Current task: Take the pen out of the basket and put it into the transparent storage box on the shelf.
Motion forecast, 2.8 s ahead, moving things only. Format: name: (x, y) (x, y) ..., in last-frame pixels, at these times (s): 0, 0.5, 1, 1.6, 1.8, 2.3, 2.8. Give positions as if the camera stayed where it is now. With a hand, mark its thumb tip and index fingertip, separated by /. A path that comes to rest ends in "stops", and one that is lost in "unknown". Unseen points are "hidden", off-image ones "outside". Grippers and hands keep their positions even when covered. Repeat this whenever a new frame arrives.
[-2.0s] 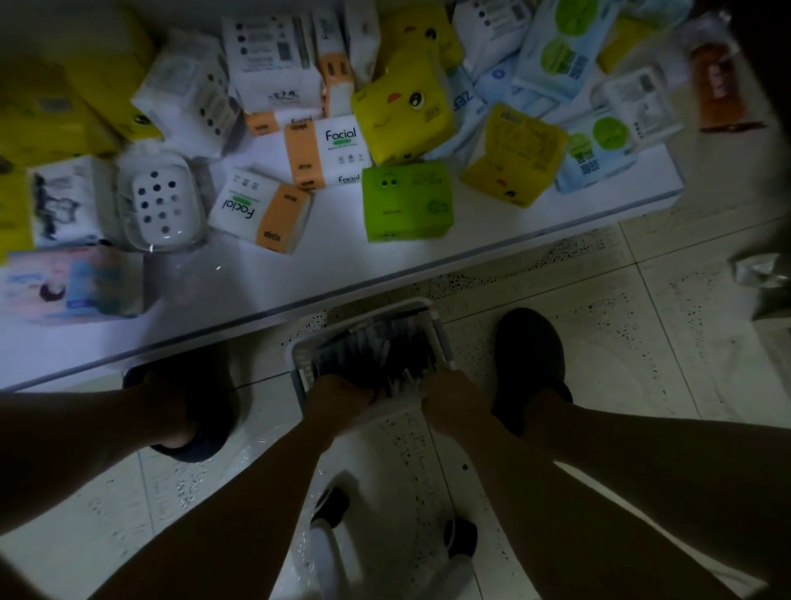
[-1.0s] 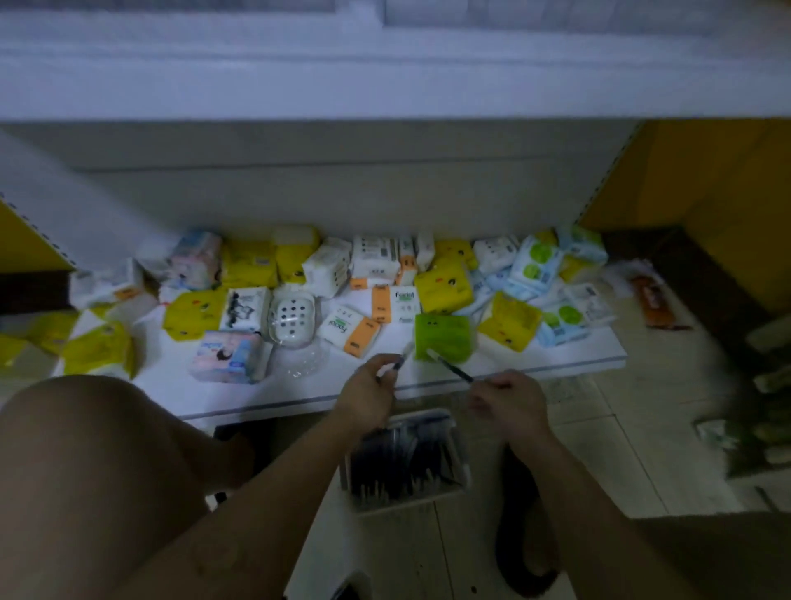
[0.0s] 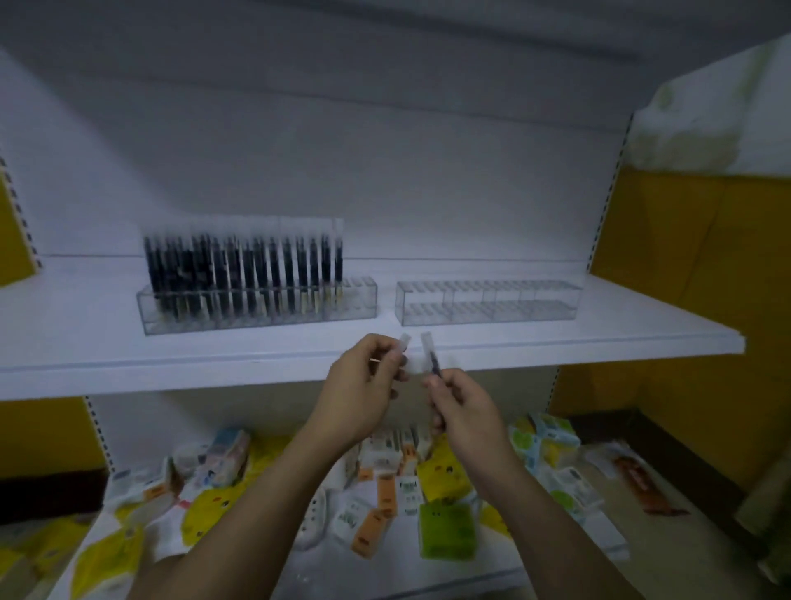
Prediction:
black pen with clear cap: (398, 353) (333, 276) (322, 232) (324, 239) (324, 260) (327, 264) hidden
black pen with clear cap: (434, 361) (386, 273) (346, 230) (343, 254) (338, 263) stops
left hand: (398, 347)/(404, 351) (344, 224)/(350, 204) (328, 196)/(329, 182) (327, 195)/(327, 182) (331, 210)/(330, 199) (330, 222)/(329, 209) (404, 345)/(402, 329)
right hand: (430, 377)/(423, 395) (374, 255)/(370, 247) (345, 212)/(350, 172) (344, 238)/(341, 207) (344, 256)/(332, 214) (351, 273)/(344, 205) (444, 363)/(447, 325)

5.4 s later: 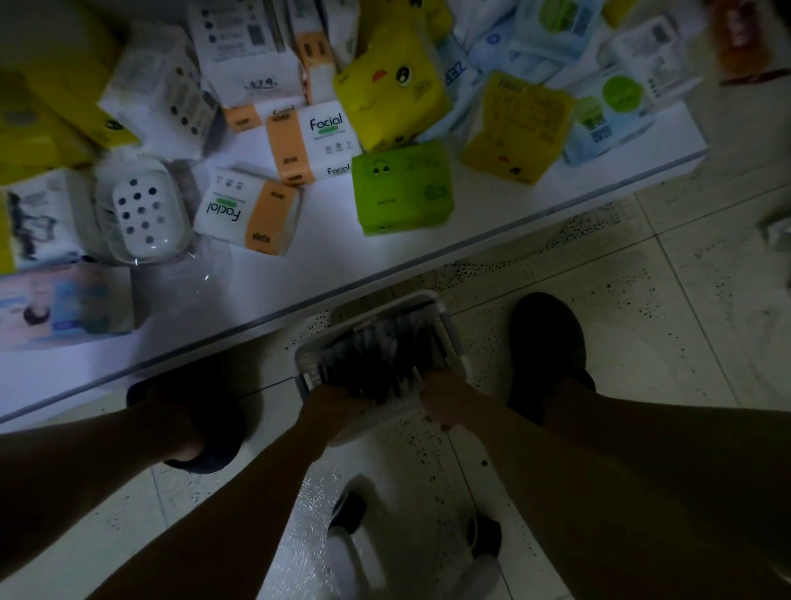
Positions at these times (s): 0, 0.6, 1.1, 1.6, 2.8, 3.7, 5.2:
left hand: (370, 398)/(359, 396) (358, 392)/(365, 362) (279, 390)/(292, 403) unknown
right hand: (424, 391)/(424, 384) (419, 383)/(430, 390) (372, 381)/(389, 441) unknown

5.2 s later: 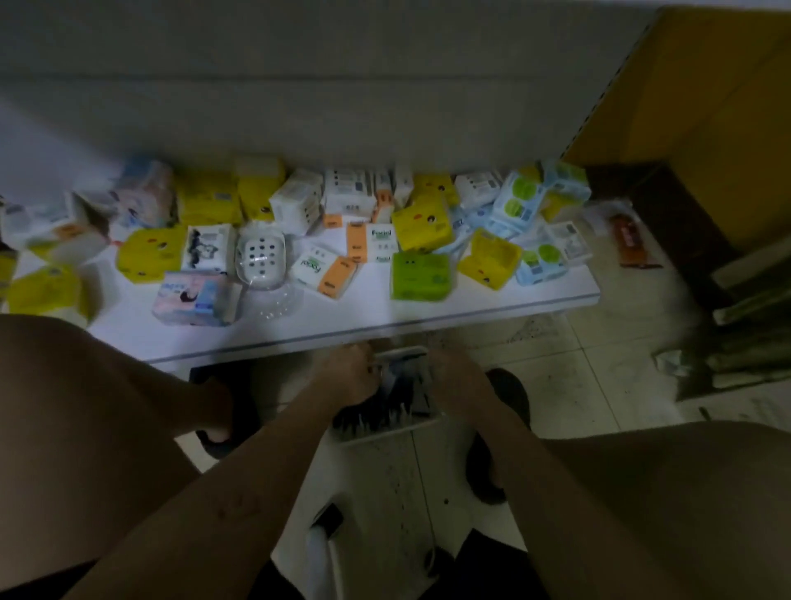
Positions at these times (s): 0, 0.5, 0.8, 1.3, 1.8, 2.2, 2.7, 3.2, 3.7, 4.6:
black pen with clear cap: hidden hidden hidden hidden hidden (382, 335) (366, 289) hidden hidden outside
black pen with clear cap: hidden hidden hidden hidden hidden hidden (408, 283) outside hidden outside
left hand: (381, 371)/(378, 364) (372, 414)/(367, 408) (396, 401)/(393, 390) (390, 378)/(384, 373) (383, 359)/(383, 341) (387, 340)/(393, 326) (389, 246)/(397, 215) unknown
right hand: (432, 380)/(426, 368) (416, 403)/(414, 404) unknown

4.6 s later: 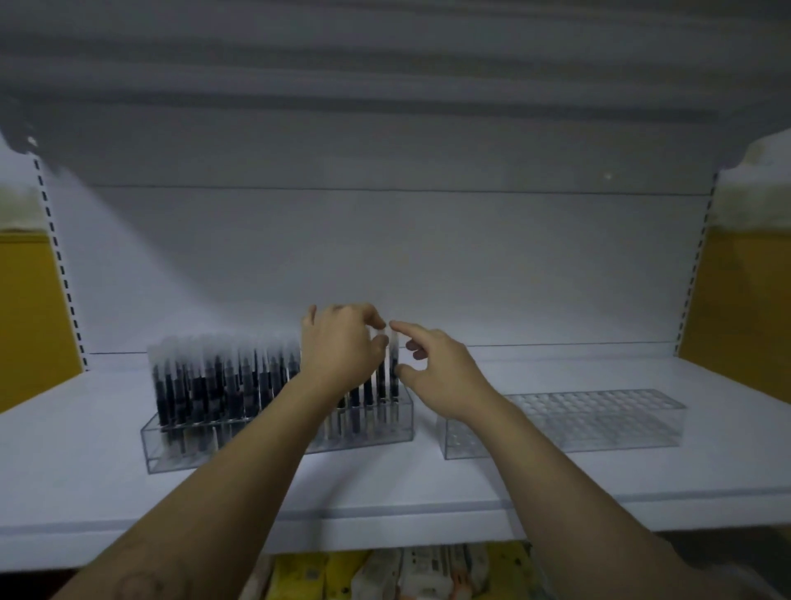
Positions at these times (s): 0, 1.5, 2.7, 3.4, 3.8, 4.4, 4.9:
black pen with clear cap: hidden hidden hidden outside outside outside (419, 500)
black pen with clear cap: hidden hidden hidden hidden hidden outside (452, 511)
left hand: (386, 324)/(382, 318) outside outside outside outside outside (447, 461)/(435, 424)
right hand: (397, 363)/(390, 318) outside outside outside outside outside (448, 471)/(459, 429)

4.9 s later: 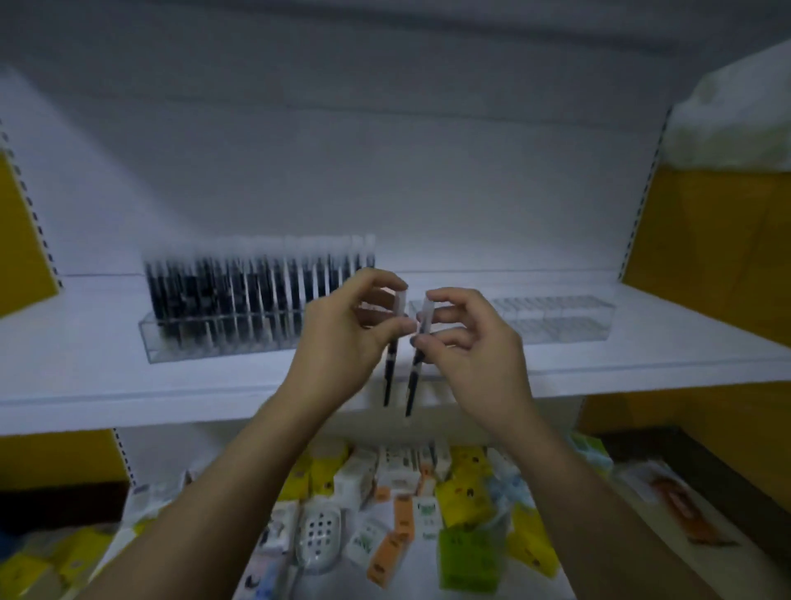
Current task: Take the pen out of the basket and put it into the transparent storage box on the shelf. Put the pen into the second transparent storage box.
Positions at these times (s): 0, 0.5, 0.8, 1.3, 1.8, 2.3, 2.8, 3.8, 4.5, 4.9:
black pen with clear cap: (392, 351) (361, 251) (361, 257) (359, 280) hidden hidden hidden hidden hidden hidden
black pen with clear cap: (418, 358) (383, 253) (377, 256) (371, 277) (374, 277) hidden hidden hidden hidden hidden
left hand: (415, 324)/(406, 292) (378, 215)/(367, 199) (376, 219)/(369, 205) (376, 230)/(365, 222) (366, 257)/(363, 224) (467, 412)/(465, 385) (462, 585)/(453, 549) outside outside outside
right hand: (416, 334)/(425, 294) (383, 226)/(389, 197) (378, 230)/(379, 203) (378, 262)/(369, 240) (392, 274)/(393, 216) (491, 411)/(491, 361) (480, 592)/(484, 547) outside outside outside

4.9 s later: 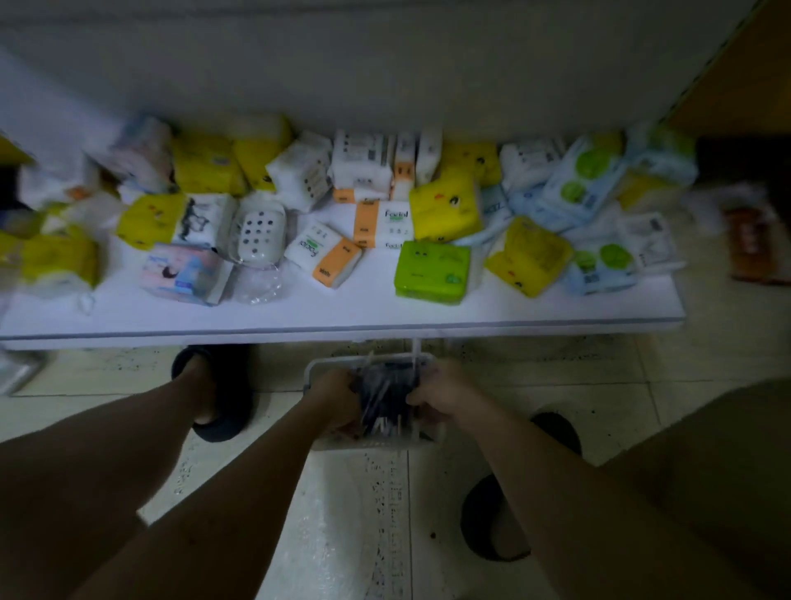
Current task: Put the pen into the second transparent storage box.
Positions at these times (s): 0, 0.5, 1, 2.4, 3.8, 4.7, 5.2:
black pen with clear cap: (415, 377) (469, 343) hidden hidden hidden hidden hidden
left hand: (359, 401)/(365, 395) (388, 330)/(401, 353) unknown
right hand: (406, 400)/(406, 392) (444, 339)/(461, 353) unknown

